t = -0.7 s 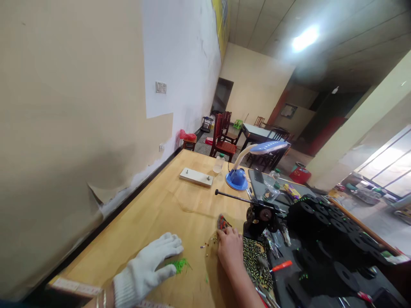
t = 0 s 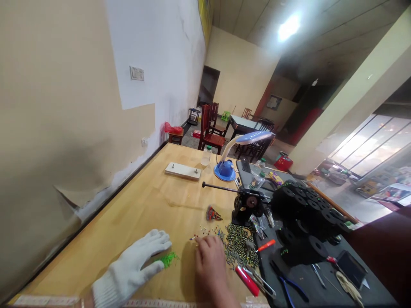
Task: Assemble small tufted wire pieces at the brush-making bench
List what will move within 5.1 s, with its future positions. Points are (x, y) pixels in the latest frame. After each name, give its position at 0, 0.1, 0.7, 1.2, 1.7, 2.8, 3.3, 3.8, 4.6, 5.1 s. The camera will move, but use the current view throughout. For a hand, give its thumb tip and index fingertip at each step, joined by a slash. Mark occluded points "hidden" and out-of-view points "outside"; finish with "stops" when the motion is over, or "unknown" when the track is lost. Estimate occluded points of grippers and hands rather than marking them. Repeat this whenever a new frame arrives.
right hand: (201, 248)/(195, 241) (219, 244)/(212, 240) (226, 246)/(219, 235) (232, 256)/(224, 245) (230, 265)/(222, 256) (224, 266)/(219, 262) (228, 264)/(223, 258) (225, 264)/(220, 258) (223, 265)/(218, 258) (212, 270)/(206, 261)

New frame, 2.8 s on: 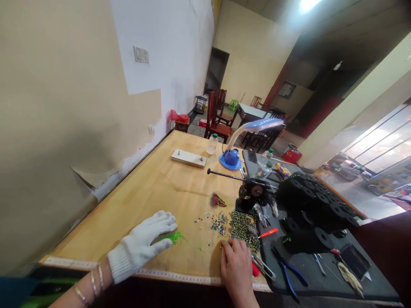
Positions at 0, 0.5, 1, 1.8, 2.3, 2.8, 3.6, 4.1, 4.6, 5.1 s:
left hand: (168, 243)/(176, 226) (168, 243)/(176, 226) (168, 243)/(176, 226) (168, 242)/(176, 226) (167, 242)/(176, 226) (167, 242)/(176, 226) (169, 242)/(177, 227) (168, 249)/(178, 225) (184, 267)/(191, 225) (184, 262)/(190, 223)
right hand: (227, 249)/(222, 245) (230, 247)/(226, 241) (228, 247)/(223, 241) (226, 248)/(221, 241) (216, 251)/(210, 242) (217, 259)/(210, 250) (203, 252)/(202, 260) (226, 237)/(225, 238) (201, 256)/(199, 240) (233, 222)/(230, 224)

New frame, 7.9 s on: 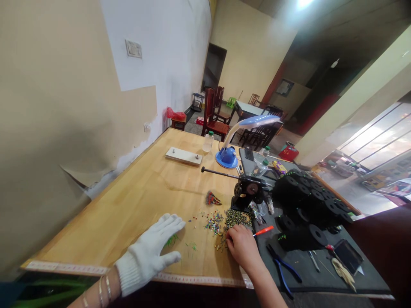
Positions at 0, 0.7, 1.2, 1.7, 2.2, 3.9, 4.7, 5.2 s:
bunch of green fiber clippings: (171, 240) (171, 240) (171, 240) (176, 241) (175, 244) hidden outside hidden
left hand: (176, 257)/(182, 223) (176, 254)/(181, 223) (158, 238)/(160, 211) (175, 263)/(176, 223) (170, 274)/(181, 228) unknown
right hand: (229, 237)/(228, 240) (232, 235)/(229, 238) (193, 243)/(192, 242) (187, 235)/(186, 229) unknown

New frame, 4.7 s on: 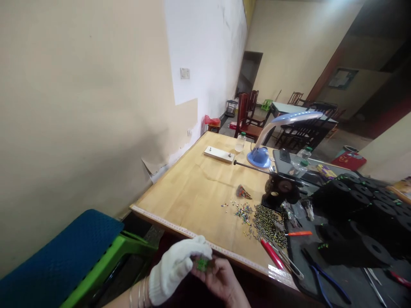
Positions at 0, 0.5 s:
left hand: (190, 264)/(208, 255) (212, 283)/(225, 281)
right hand: (213, 275)/(202, 255) (218, 276)/(215, 261)

